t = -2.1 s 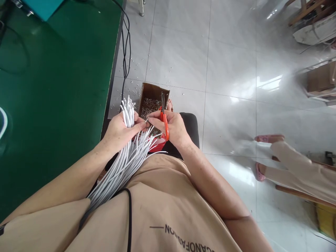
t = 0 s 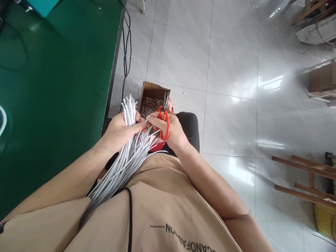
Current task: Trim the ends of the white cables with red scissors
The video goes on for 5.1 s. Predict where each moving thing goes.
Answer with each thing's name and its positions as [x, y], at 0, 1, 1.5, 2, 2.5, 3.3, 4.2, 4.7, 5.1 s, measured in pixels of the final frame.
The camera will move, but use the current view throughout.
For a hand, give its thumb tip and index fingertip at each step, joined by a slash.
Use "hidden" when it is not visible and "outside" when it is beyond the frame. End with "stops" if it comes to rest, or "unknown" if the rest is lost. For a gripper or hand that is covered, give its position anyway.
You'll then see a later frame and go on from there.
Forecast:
red scissors: [164, 115] [162, 119] [172, 112] [156, 110] [164, 114] [155, 126] [165, 116] [163, 120] [160, 118]
left hand: [149, 124]/[139, 121] [150, 125]/[141, 122] [148, 118]/[147, 118] [149, 121]/[141, 118] [148, 122]/[140, 115] [149, 123]/[141, 117] [149, 122]/[141, 119] [149, 125]/[139, 117] [151, 124]/[142, 118]
right hand: [150, 118]/[149, 123] [148, 123]/[149, 125] [157, 109]/[157, 111] [144, 110]/[147, 116] [152, 113]/[154, 119] [154, 127]/[158, 130] [151, 118]/[147, 121] [148, 124]/[150, 127] [147, 118]/[148, 120]

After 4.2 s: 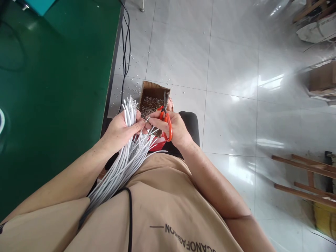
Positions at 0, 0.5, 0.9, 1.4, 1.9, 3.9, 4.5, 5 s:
red scissors: [165, 115] [163, 119] [159, 118] [156, 112] [162, 112] [161, 116] [165, 117] [159, 123]
right hand: [151, 118]/[147, 121] [148, 124]/[150, 127] [147, 118]/[148, 120] [144, 111]/[146, 115] [148, 114]/[147, 115] [150, 122]/[148, 123] [150, 121]/[150, 123] [155, 126]/[161, 133]

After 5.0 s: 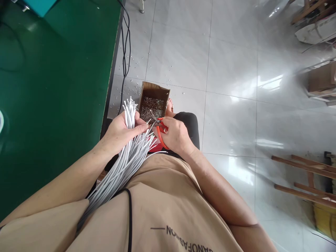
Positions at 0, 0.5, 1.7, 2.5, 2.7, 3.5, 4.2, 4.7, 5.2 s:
red scissors: [159, 124] [155, 128] [158, 119] [163, 117] [171, 111] [164, 114] [153, 123] [154, 125] [163, 120]
right hand: [155, 127]/[160, 133] [154, 131]/[160, 136] [149, 123]/[147, 124] [152, 117]/[151, 120] [158, 111]/[156, 113] [148, 115]/[149, 119] [151, 125]/[157, 130] [151, 127]/[157, 131] [153, 122]/[153, 124]

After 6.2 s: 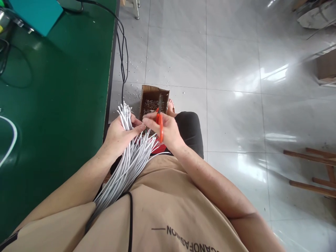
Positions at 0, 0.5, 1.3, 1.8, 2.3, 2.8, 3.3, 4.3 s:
bundle of white cables: [129, 161] [131, 160] [135, 164] [139, 164] [140, 162] [137, 158] stops
red scissors: [160, 118] [154, 119] [164, 121] [159, 127] [161, 124] [154, 125] [157, 123] [154, 127]
right hand: [148, 116]/[148, 121] [146, 116]/[148, 123] [152, 122]/[152, 124] [155, 130]/[161, 135] [157, 126]/[158, 132] [155, 127]/[156, 127] [156, 125]/[161, 130] [152, 129]/[159, 132]

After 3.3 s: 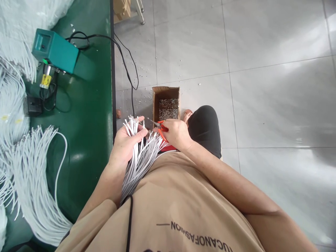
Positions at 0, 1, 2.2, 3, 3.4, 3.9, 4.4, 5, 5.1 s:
red scissors: [159, 126] [155, 130] [161, 120] [160, 122] [158, 122] [160, 121] [157, 115] [157, 123] [157, 122]
left hand: [149, 129]/[143, 118] [147, 129]/[140, 121] [150, 130]/[142, 122] [146, 129]/[138, 122] [142, 127]/[134, 121] [143, 129]/[142, 120] [144, 132]/[141, 119] [144, 131]/[137, 131] [145, 132]/[136, 131]
right hand: [157, 128]/[164, 132] [152, 132]/[161, 134] [148, 126]/[147, 126] [147, 129]/[149, 130] [145, 130]/[150, 135] [152, 122]/[151, 125] [144, 122]/[146, 127] [142, 127]/[146, 129] [142, 128]/[146, 130]

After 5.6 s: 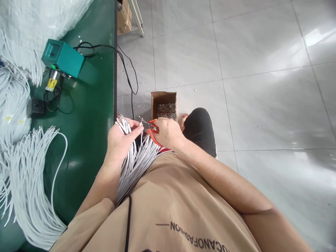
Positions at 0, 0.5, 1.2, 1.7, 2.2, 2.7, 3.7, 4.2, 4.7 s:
red scissors: [152, 127] [152, 127] [153, 129] [158, 118] [157, 118] [158, 119] [154, 126] stops
left hand: [142, 127]/[137, 125] [143, 127]/[135, 126] [142, 127]/[134, 127] [143, 127]/[137, 127] [143, 127]/[138, 127] [147, 128]/[139, 127] [141, 125]/[136, 114] [144, 126]/[139, 115] [145, 128]/[142, 118]
right hand: [149, 129]/[155, 132] [149, 129]/[156, 131] [149, 132]/[157, 135] [149, 123]/[147, 125] [144, 122]/[145, 124] [146, 124]/[150, 125] [153, 127]/[157, 130] [156, 124]/[159, 127] [158, 124]/[162, 129]

